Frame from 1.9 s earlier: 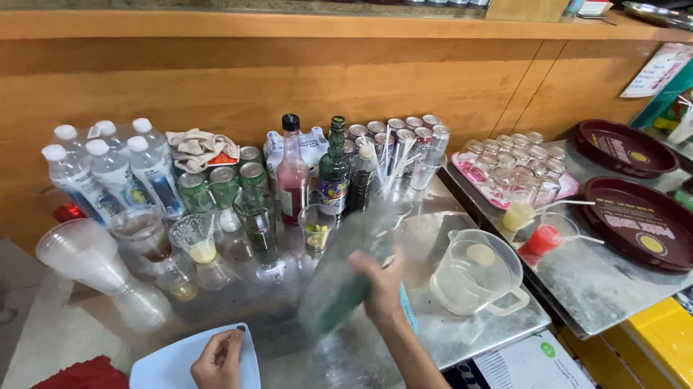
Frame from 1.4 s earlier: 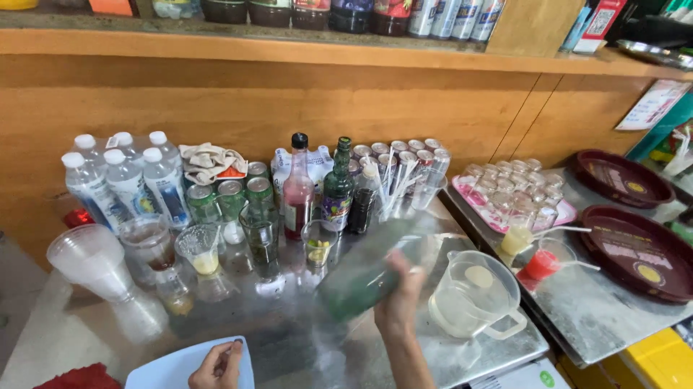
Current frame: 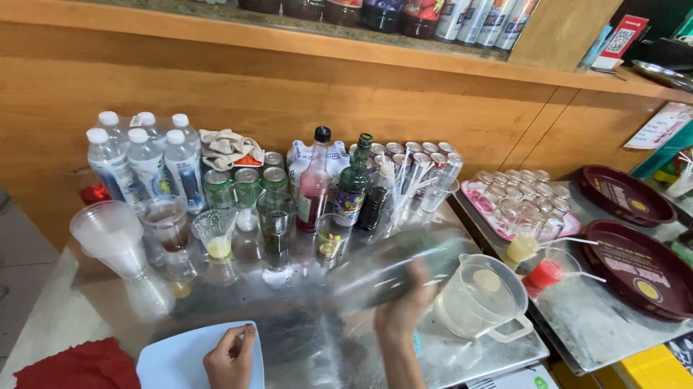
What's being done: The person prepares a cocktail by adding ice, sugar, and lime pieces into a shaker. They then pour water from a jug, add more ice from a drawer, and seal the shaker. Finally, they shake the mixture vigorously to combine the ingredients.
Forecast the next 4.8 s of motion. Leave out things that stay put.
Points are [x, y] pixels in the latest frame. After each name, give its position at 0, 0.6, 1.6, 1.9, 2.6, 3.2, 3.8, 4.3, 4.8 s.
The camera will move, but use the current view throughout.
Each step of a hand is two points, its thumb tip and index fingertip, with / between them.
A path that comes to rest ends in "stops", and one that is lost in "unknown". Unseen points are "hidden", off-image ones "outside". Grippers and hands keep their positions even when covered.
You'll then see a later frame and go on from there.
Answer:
clear cocktail shaker with green drink: [398, 268] [372, 281] [411, 259] [379, 278] [363, 295] [366, 286] [414, 267] [414, 275] [416, 274]
right hand: [413, 259]/[407, 253] [374, 275]/[404, 250] [450, 254]/[444, 237] [395, 268]/[402, 246] [378, 283]/[391, 272] [382, 274]/[395, 250] [446, 258]/[435, 234] [447, 268]/[444, 243] [442, 269]/[435, 245]

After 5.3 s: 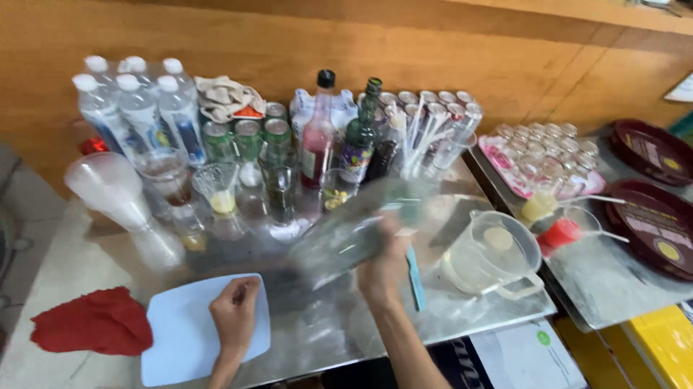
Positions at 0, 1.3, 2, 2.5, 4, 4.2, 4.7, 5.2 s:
clear cocktail shaker with green drink: [361, 231] [409, 248] [404, 264] [419, 251] [380, 247] [361, 265] [384, 240] [399, 237]
right hand: [388, 221]/[389, 216] [432, 235]/[423, 228] [431, 260]/[425, 251] [446, 246]/[440, 229] [405, 235]/[399, 228] [353, 258]/[389, 218] [402, 224]/[417, 204] [430, 222]/[427, 223]

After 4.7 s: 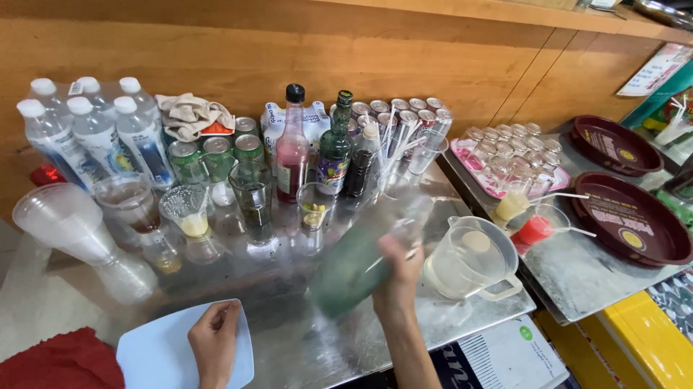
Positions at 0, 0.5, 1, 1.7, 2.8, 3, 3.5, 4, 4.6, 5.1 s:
clear cocktail shaker with green drink: [366, 257] [382, 252] [376, 259] [360, 271] [344, 290] [345, 291] [359, 269] [365, 270] [360, 279] [345, 296]
right hand: [383, 239]/[396, 217] [411, 235]/[408, 235] [400, 246]/[396, 239] [369, 260]/[387, 239] [357, 270]/[377, 260] [350, 282]/[387, 245] [369, 263]/[382, 243] [383, 250]/[393, 238] [385, 267]/[388, 259] [361, 279]/[368, 258]

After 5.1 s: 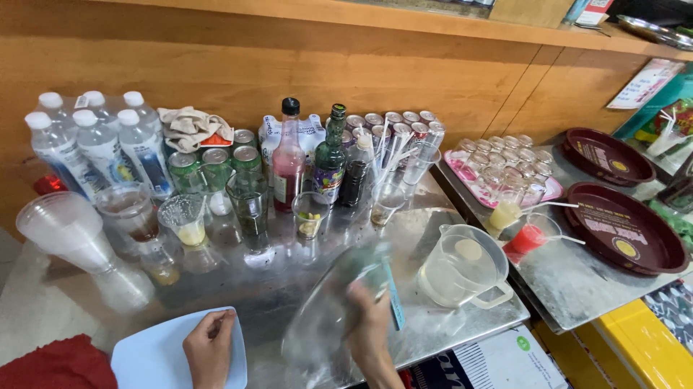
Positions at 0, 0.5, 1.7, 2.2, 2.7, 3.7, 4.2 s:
clear cocktail shaker with green drink: [336, 303] [339, 307] [140, 277] [177, 265] [235, 268] [242, 286] [217, 263]
left hand: [230, 313]/[236, 318] [226, 311]/[230, 320] [128, 266]/[124, 256] [170, 262]/[166, 255] [240, 259]/[215, 244] [257, 290]/[217, 245] [218, 259]/[182, 238]
right hand: [350, 285]/[359, 266] [334, 290]/[360, 258] [343, 297]/[337, 301] [340, 304]/[335, 310] [335, 304]/[332, 312] stops

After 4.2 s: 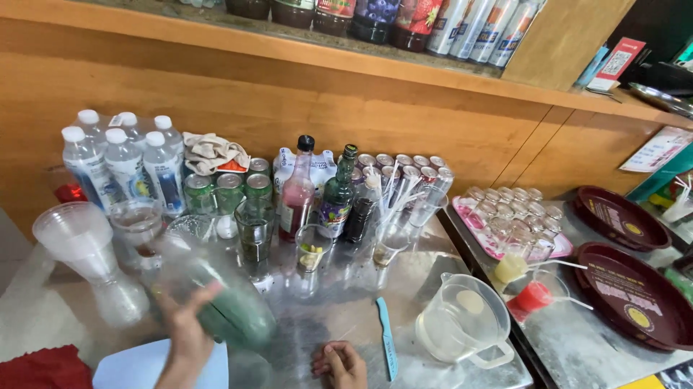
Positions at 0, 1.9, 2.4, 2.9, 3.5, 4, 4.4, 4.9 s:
clear cocktail shaker with green drink: [213, 290] [216, 294] [199, 274] [215, 278] [243, 303] [236, 292] [236, 298] [224, 288]
left hand: [215, 285]/[184, 261] [218, 291]/[193, 262] [202, 271]/[154, 252] [222, 274]/[187, 254] [255, 304]/[227, 259] [240, 294]/[223, 259] [238, 297]/[218, 260] [223, 283]/[200, 257]

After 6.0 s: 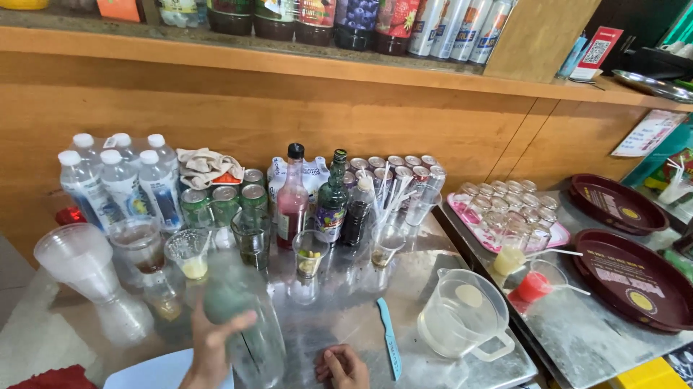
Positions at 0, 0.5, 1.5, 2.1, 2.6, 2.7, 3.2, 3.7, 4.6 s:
clear cocktail shaker with green drink: [241, 320] [252, 310] [202, 282] [196, 280] [247, 302] [240, 293] [201, 275] [201, 280] [249, 309]
left hand: [244, 306]/[210, 274] [262, 306]/[231, 267] [202, 274]/[186, 259] [199, 264]/[162, 247] [261, 297]/[216, 256] [245, 284]/[222, 259] [200, 256]/[142, 258] [205, 265]/[165, 249] [257, 306]/[229, 264]

